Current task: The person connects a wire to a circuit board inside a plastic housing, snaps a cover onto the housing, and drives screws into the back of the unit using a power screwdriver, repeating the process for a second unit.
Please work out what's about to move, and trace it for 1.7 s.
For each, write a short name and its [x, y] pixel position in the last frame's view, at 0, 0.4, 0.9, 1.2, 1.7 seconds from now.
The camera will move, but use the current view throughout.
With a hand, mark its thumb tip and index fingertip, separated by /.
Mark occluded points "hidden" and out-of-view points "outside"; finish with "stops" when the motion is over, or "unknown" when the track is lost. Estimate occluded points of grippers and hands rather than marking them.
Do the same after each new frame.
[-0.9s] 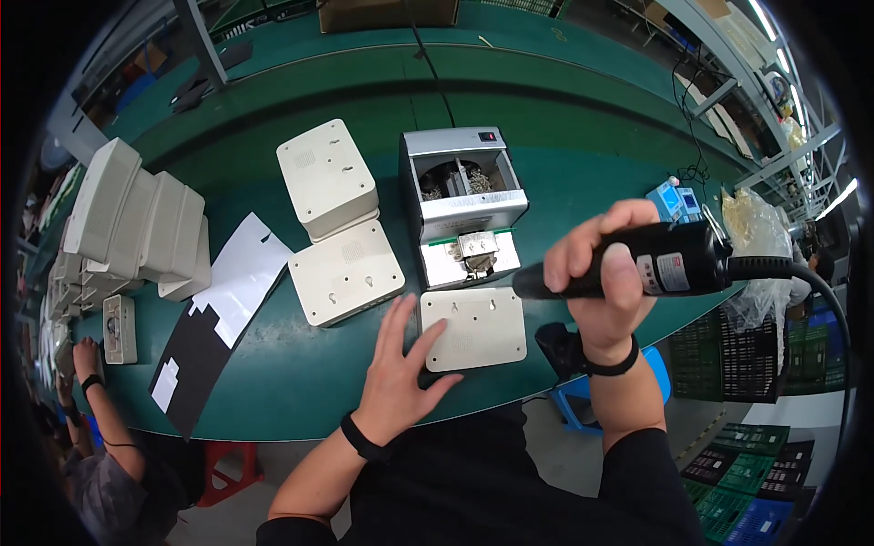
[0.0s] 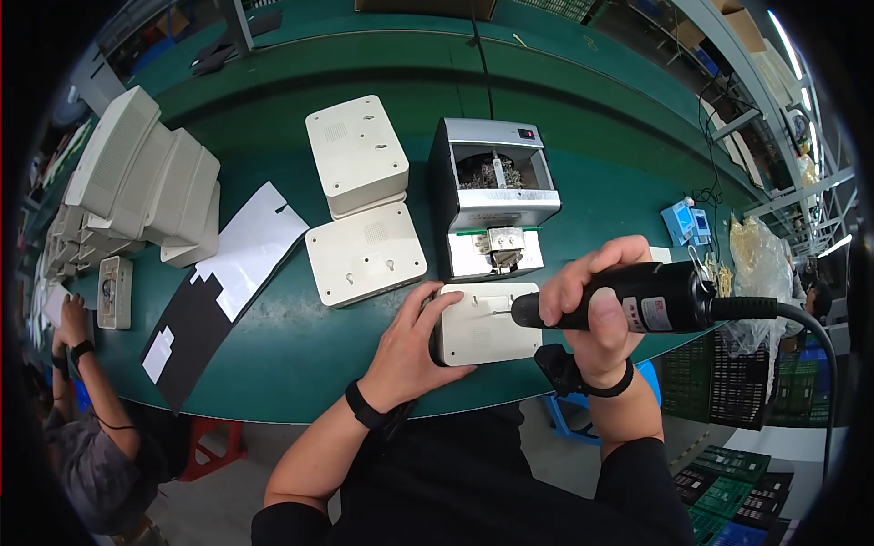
black electric screwdriver: [621, 300] [580, 292] [644, 256] [618, 257] [545, 278]
left hand: [466, 368]/[457, 297] [469, 368]/[457, 297] [473, 369]/[479, 308] [481, 368]/[487, 309] [483, 369]/[486, 314]
right hand: [582, 296]/[588, 256] [535, 290]/[554, 264] [617, 236]/[621, 205] [587, 236]/[589, 204] [486, 276]/[509, 247]

